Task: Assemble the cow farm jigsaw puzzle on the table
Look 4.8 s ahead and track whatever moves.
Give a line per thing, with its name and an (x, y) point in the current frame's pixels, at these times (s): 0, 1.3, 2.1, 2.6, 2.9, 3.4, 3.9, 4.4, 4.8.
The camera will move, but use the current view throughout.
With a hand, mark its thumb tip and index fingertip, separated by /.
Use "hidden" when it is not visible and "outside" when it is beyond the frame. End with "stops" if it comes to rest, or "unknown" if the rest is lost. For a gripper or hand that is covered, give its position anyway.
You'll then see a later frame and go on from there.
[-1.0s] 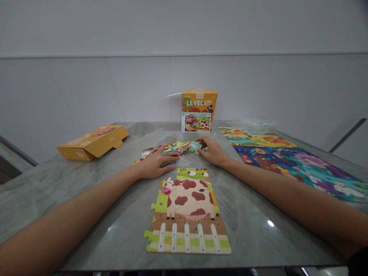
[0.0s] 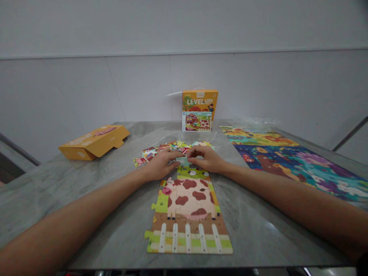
pale blue sky puzzle piece: (184, 160) (199, 144) (201, 146) (208, 151) hidden hidden hidden hidden hidden
left hand: (179, 162)/(185, 156) (162, 150)/(160, 149) (175, 157)/(178, 154) (177, 167)/(181, 162) (168, 156)/(166, 146) (163, 155)/(166, 150) (154, 154)/(146, 150) (151, 152)/(147, 154) (171, 153)/(172, 154)
right hand: (189, 160)/(189, 159) (204, 147)/(206, 142) (205, 145)/(202, 138) (212, 142)/(208, 143) (191, 159)/(183, 154) (193, 154)/(194, 155) (194, 153)/(194, 154) (194, 154)/(194, 155) (189, 152)/(187, 149)

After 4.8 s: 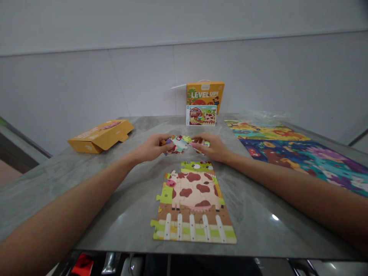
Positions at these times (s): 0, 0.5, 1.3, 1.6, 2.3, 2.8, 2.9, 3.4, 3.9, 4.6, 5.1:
partly assembled cow puzzle: (192, 196) (192, 196) (191, 197) (186, 196) stops
red tractor puzzle piece: (182, 143) (195, 140) (198, 152) (198, 155) (196, 156) stops
left hand: (176, 146)/(176, 147) (162, 141)/(163, 136) (186, 203)/(203, 176) (178, 202)/(194, 177) (184, 186)/(193, 173) stops
right hand: (194, 145)/(191, 142) (195, 145)/(199, 148) (197, 145)/(195, 148) (196, 148)/(195, 151) (193, 150)/(194, 155) (192, 152)/(191, 154) (192, 152)/(191, 154) (192, 152)/(191, 154) stops

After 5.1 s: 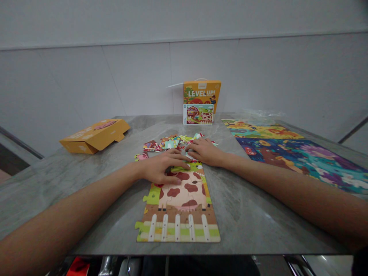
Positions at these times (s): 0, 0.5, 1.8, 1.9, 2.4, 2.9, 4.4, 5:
left hand: (182, 185)/(191, 173) (182, 184)/(192, 173) (169, 152)/(170, 142) (171, 152)/(171, 143) (171, 147)/(172, 136) (171, 152)/(176, 145) (171, 143)/(174, 140) (171, 146)/(172, 144)
right hand: (188, 153)/(186, 151) (187, 153)/(186, 149) (193, 154)/(187, 152) (193, 151)/(189, 152) (194, 145)/(190, 143) (190, 158)/(188, 156) (191, 153)/(185, 144) (190, 161)/(184, 155)

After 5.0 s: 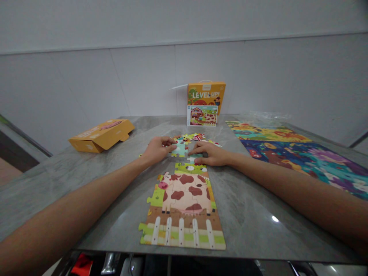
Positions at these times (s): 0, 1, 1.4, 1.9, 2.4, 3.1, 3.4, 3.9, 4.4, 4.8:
light blue and green puzzle piece: (179, 150) (179, 154) (173, 165) (168, 167) (159, 148) (144, 147) hidden hidden hidden hidden
left hand: (175, 147)/(176, 145) (174, 148)/(177, 150) (172, 161)/(168, 164) (168, 163)/(163, 164) (154, 142)/(156, 144) (174, 153)/(176, 146) (171, 148)/(172, 142) (171, 150)/(174, 145) (163, 148)/(169, 148) (173, 151)/(174, 144)
right hand: (194, 162)/(187, 156) (197, 158)/(189, 156) (196, 158)/(189, 156) (196, 158)/(189, 156) (201, 150)/(195, 152) (208, 143)/(202, 144) (211, 139)/(205, 138) (204, 143)/(206, 137) (204, 136)/(202, 131) (202, 137)/(200, 134)

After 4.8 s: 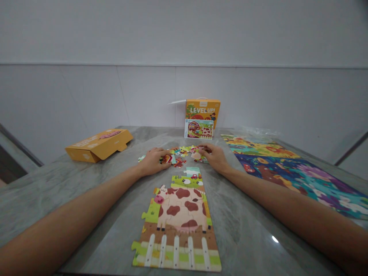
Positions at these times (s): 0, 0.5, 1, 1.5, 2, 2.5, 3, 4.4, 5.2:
dark red puzzle piece: hidden (156, 152) (162, 159) (158, 147) (149, 145) hidden hidden hidden hidden
left hand: (170, 163)/(172, 156) (156, 155)/(160, 151) (168, 163)/(170, 156) (164, 151)/(162, 150) (155, 146)/(150, 147) (166, 161)/(168, 156) (163, 159)/(163, 158) (172, 167)/(174, 164) (151, 242)/(192, 192)
right hand: (199, 150)/(197, 147) (204, 148)/(201, 148) (204, 154)/(202, 151) (201, 155)/(199, 154) (201, 156)/(199, 155) (189, 176)/(183, 172) (191, 172)/(188, 172) (199, 157)/(199, 158) (190, 156)/(187, 149)

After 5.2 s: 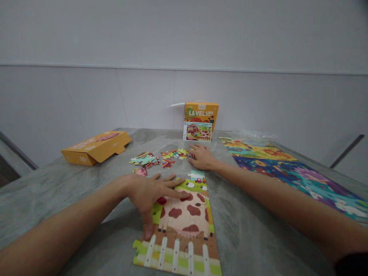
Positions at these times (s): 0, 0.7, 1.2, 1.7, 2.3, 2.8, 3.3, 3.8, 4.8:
partly assembled cow puzzle: (182, 219) (190, 215) stops
lime green puzzle piece: (182, 153) (183, 151) (176, 171) (174, 173) (173, 179) stops
left hand: (148, 249)/(191, 196) (177, 175)/(177, 173) (174, 171)/(173, 169) (173, 172)/(170, 171) (173, 181)/(168, 181) (173, 185)/(169, 178) stops
right hand: (188, 159)/(185, 152) (182, 158)/(181, 148) (180, 171)/(178, 164) (180, 173)/(178, 171) (177, 178)/(180, 180) (176, 177)/(180, 179) (185, 166)/(183, 164) (179, 180)/(181, 182) (179, 181)/(184, 182)

